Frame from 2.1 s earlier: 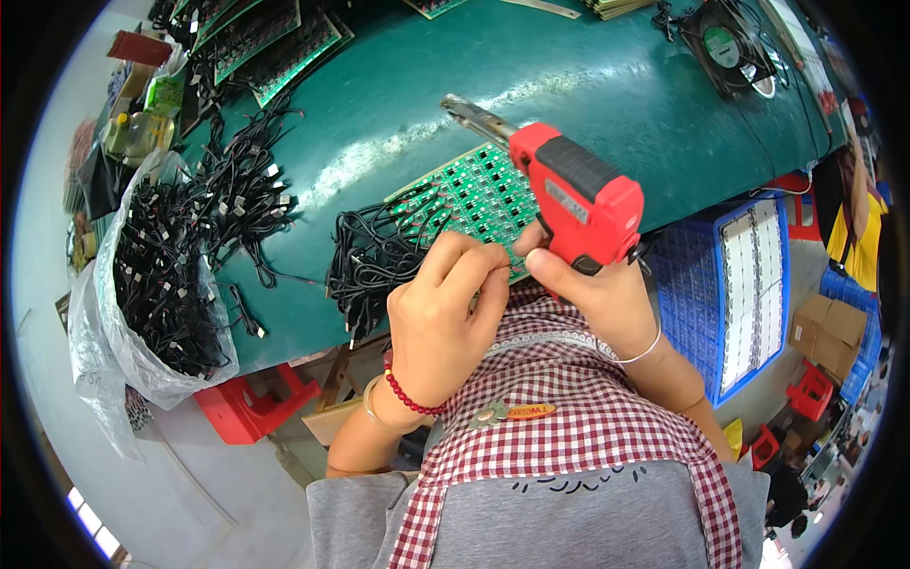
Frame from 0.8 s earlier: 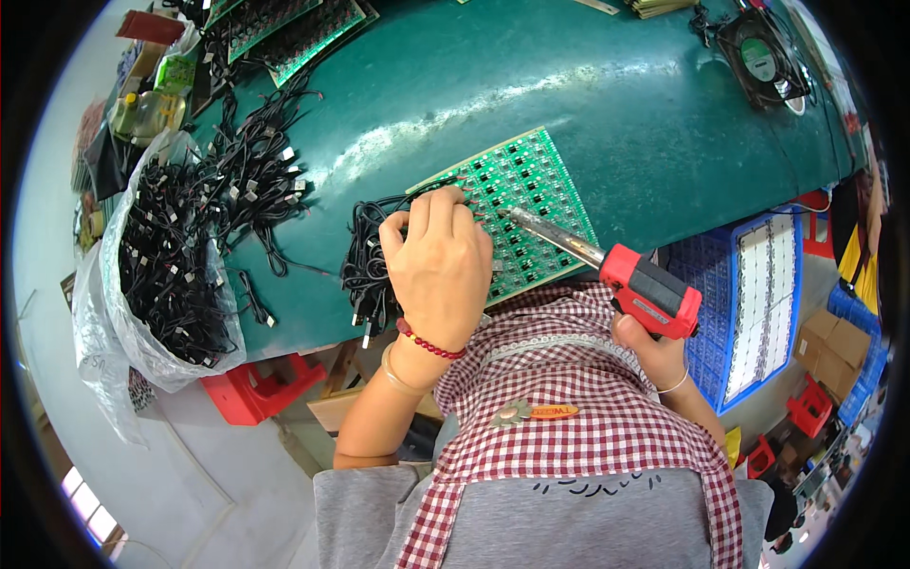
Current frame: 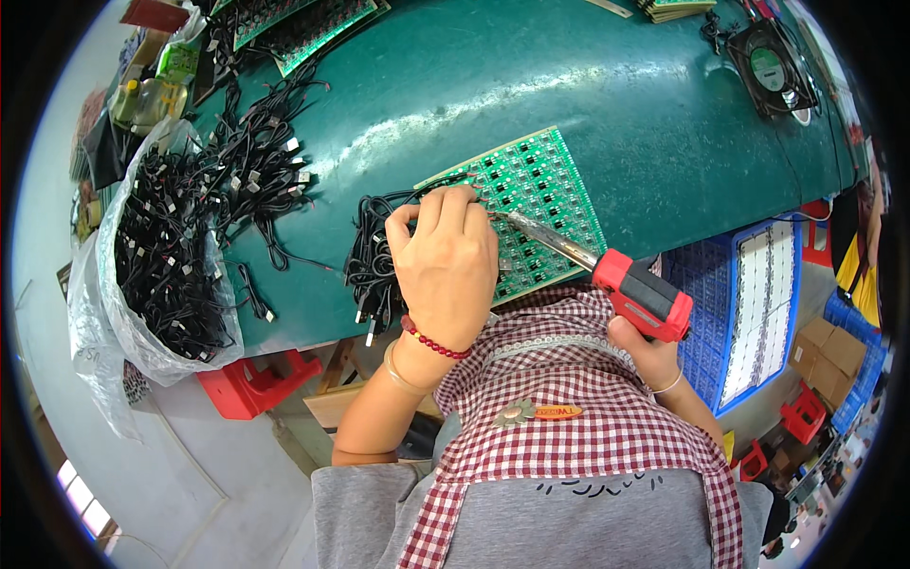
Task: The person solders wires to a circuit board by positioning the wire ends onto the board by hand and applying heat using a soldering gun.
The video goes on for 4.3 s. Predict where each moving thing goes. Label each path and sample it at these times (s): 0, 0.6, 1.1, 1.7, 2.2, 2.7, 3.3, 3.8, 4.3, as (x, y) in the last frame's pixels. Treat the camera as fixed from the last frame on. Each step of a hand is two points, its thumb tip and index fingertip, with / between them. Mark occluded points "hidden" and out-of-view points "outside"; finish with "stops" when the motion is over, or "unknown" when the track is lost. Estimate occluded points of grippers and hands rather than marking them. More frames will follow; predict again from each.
right hand: (611, 322)/(614, 324) (614, 335)/(616, 305) (616, 335)/(618, 306) (613, 338)/(613, 312) (609, 341)/(610, 315) (613, 338)/(614, 313) (610, 340)/(611, 313) (608, 337)/(611, 326) (613, 338)/(614, 311)

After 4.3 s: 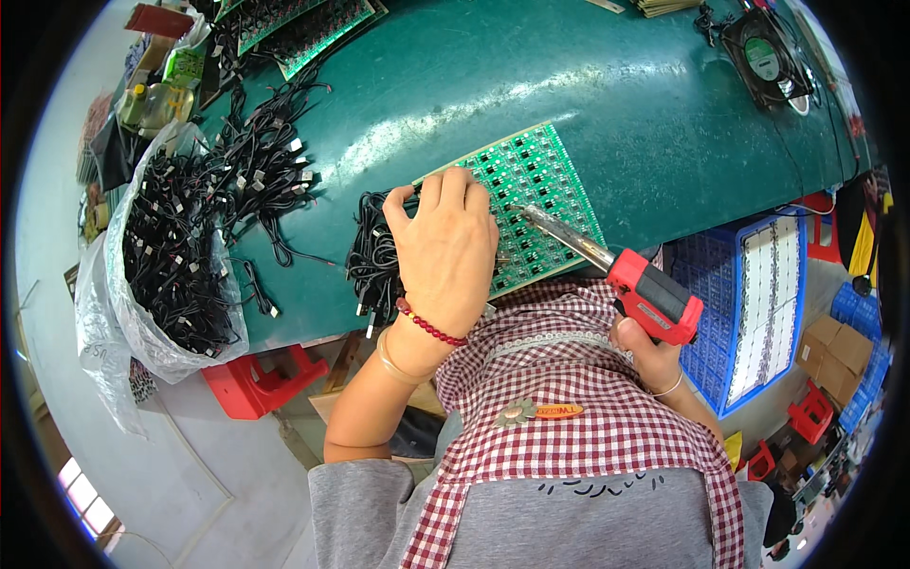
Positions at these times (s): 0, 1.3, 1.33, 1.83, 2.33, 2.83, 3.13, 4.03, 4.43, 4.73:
red soldering gun: (648, 294) (663, 202) (662, 200) (664, 204) (665, 200) (661, 199) (662, 195) (665, 199) (661, 198) (669, 204)
green circuit board panel: (518, 208) (509, 214) (506, 214) (507, 215) (505, 214) (508, 215) (508, 216) (507, 213) (497, 223) (500, 221)
bundle of black USB cables: (371, 253) (371, 253) (371, 253) (415, 213) (404, 235) (431, 213) (439, 239) (393, 228) (384, 237) (384, 237)
black USB cable: hidden hidden hidden hidden hidden hidden hidden hidden (301, 89) (311, 74)
left hand: (481, 215)/(476, 203) (402, 263)/(377, 231) (394, 259)/(369, 232) (417, 208)/(375, 145) (388, 159)/(346, 139) (416, 202)/(401, 186) (434, 160)/(413, 167) (441, 238)/(426, 215) (305, 82)/(296, 79) (310, 46)/(304, 50)
right hand: (613, 332)/(615, 305) (642, 224)/(620, 193) stops

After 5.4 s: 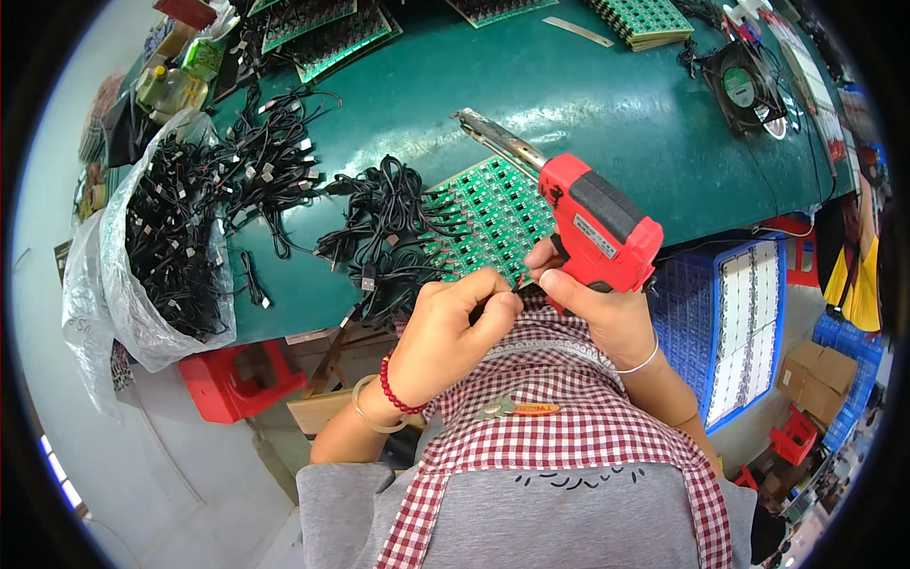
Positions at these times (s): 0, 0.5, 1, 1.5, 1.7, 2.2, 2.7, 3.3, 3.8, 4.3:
red soldering gun: (590, 220) (575, 233) (563, 233) (568, 227) (583, 226) (572, 235) (615, 249) (623, 309) (624, 311) (633, 309)
black USB cable: (481, 306) (490, 301) (485, 293) (516, 300) (487, 311) (486, 307) (463, 232) (460, 217) (461, 216) hidden
left hand: (506, 302)/(504, 313) (509, 294)/(502, 289) (496, 280)/(489, 279) (506, 302)/(505, 295) (500, 304)/(496, 297) (501, 299)/(494, 296) (469, 259)/(464, 256) (461, 242)/(458, 243) (462, 241)/(459, 241) unknown
right hand: (547, 275)/(543, 247) (537, 285)/(542, 256) (523, 291)/(522, 269) (532, 286)/(530, 258) (539, 279)/(535, 259) (525, 298)/(528, 289) (568, 291)/(565, 284) (594, 343)/(595, 326) (595, 346)/(594, 327) (602, 344)/(603, 322)

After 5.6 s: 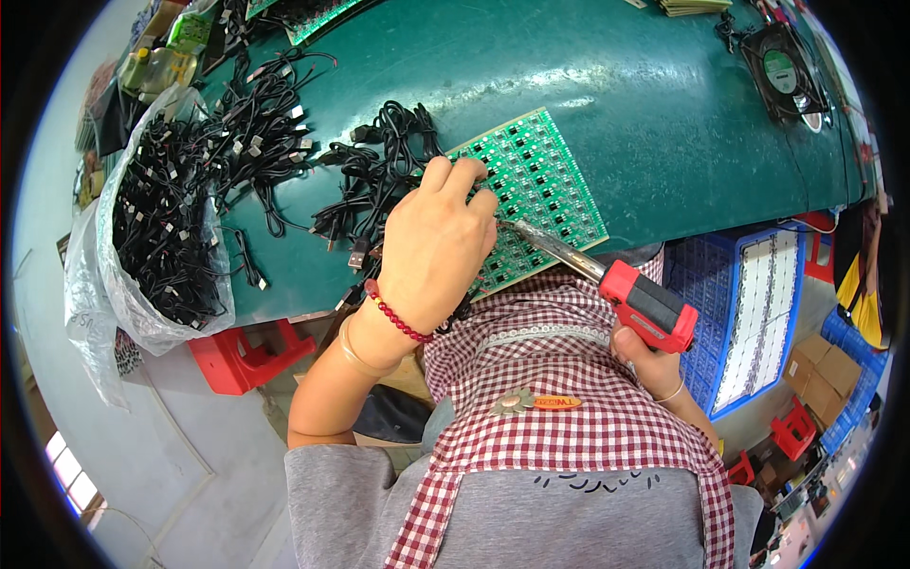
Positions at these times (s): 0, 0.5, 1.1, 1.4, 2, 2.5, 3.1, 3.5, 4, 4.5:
red soldering gun: (643, 303) (645, 307) (652, 305) (649, 307) (700, 283) (711, 281) (709, 250) (616, 230) (597, 232) (649, 245)
bundle of black USB cables: (370, 188) (370, 188) (370, 188) (370, 188) (367, 228) (372, 190) stops
black USB cable: hidden hidden hidden hidden hidden (296, 67) (447, 225) (518, 278) (510, 297) (482, 275)
right hand: (616, 335)/(618, 330) (613, 341)/(614, 322) (618, 339)/(619, 319) (618, 339)/(620, 318) (670, 304)/(663, 278) (683, 301)/(674, 272) (661, 281)/(666, 240) (564, 279)/(574, 250) (558, 285)/(573, 243) (592, 284)/(593, 262)

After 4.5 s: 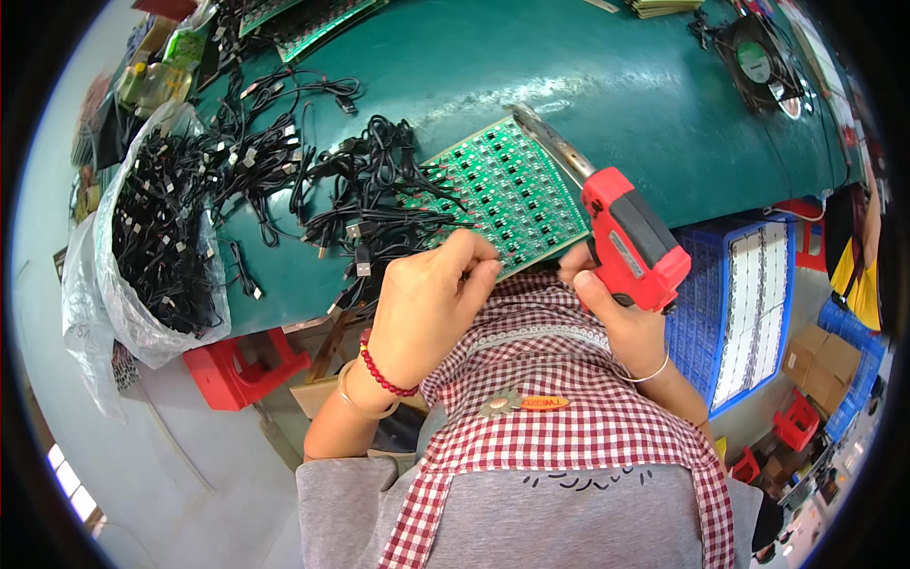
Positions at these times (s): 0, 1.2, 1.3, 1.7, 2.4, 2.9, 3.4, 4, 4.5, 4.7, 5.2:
red soldering gun: (628, 238) (662, 288) (655, 295) (634, 300) (647, 300) (647, 302) (641, 308) (645, 309) (634, 312) stops
black USB cable: (466, 276) (461, 197) stops
left hand: (490, 266)/(482, 258) (463, 236)/(459, 233) (463, 233)/(458, 232) (463, 228)/(458, 232) (464, 229)/(458, 230) (464, 229)/(457, 230) (470, 232)/(463, 230) stops
right hand: (574, 280)/(574, 258) (629, 317)/(627, 296) (627, 325)/(626, 309) (606, 329)/(611, 322) (612, 332)/(615, 310) (615, 332)/(619, 308) (609, 345)/(612, 321) (612, 336)/(616, 329) (600, 347)/(605, 326) stops

